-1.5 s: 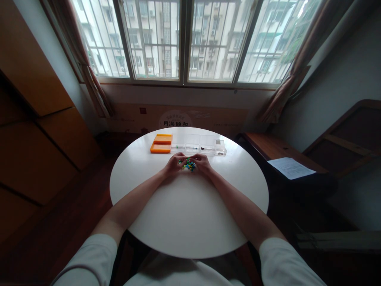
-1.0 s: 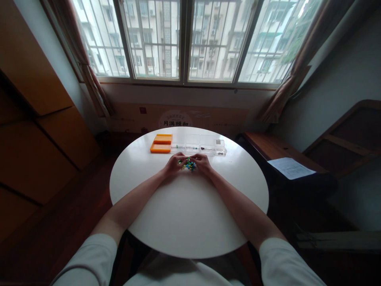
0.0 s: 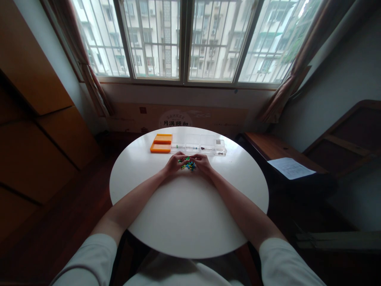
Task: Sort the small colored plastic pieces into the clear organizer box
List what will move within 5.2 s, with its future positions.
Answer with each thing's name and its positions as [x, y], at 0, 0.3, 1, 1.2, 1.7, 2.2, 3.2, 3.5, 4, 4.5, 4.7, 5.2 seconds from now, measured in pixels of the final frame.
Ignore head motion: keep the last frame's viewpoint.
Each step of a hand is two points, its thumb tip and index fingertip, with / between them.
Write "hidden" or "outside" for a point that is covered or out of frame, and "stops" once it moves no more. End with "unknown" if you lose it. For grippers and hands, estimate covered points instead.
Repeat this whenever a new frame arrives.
left hand: [189, 161]/[190, 157] [188, 161]/[190, 157] [186, 159]/[186, 156] [187, 159]/[185, 157] [187, 159]/[184, 158] [189, 161]/[184, 160] [190, 162]/[184, 163] [190, 162]/[184, 163] [189, 161]/[185, 161] [188, 160]/[187, 159] stops

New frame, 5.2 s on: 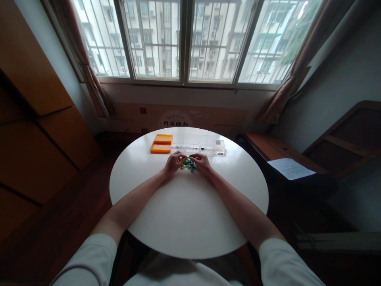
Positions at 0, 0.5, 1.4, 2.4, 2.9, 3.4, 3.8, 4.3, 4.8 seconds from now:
left hand: [187, 159]/[187, 158] [188, 161]/[188, 160] [187, 159]/[187, 158] [187, 159]/[188, 158] [187, 159]/[188, 158] [187, 159]/[188, 157] [187, 159]/[188, 157] [183, 156]/[183, 156] [176, 151]/[176, 152]
right hand: [190, 158]/[189, 157] [190, 159]/[189, 158] [200, 154]/[201, 145] [202, 154]/[198, 147] [200, 156]/[195, 149] [191, 158]/[190, 157] stops

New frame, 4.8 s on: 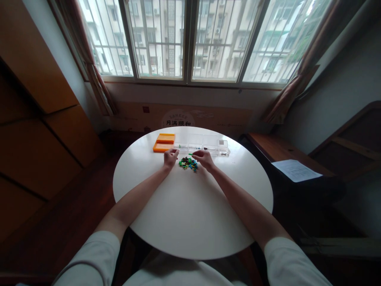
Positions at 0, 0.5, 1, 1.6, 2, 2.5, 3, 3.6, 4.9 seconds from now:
small green plastic piece: [190, 155] [184, 145] stops
left hand: [179, 150]/[179, 151] [180, 150]/[179, 152] [181, 150]/[180, 152] [181, 151]/[180, 152] [181, 151]/[179, 152] [184, 153]/[184, 155] [191, 160]/[191, 158] [192, 161]/[191, 160] [191, 161]/[190, 162]
right hand: [192, 156]/[193, 156] [184, 146]/[188, 146] [192, 152]/[192, 150] [198, 161]/[194, 160] [199, 161]/[196, 160] [198, 160]/[197, 161] [194, 159]/[193, 160] stops

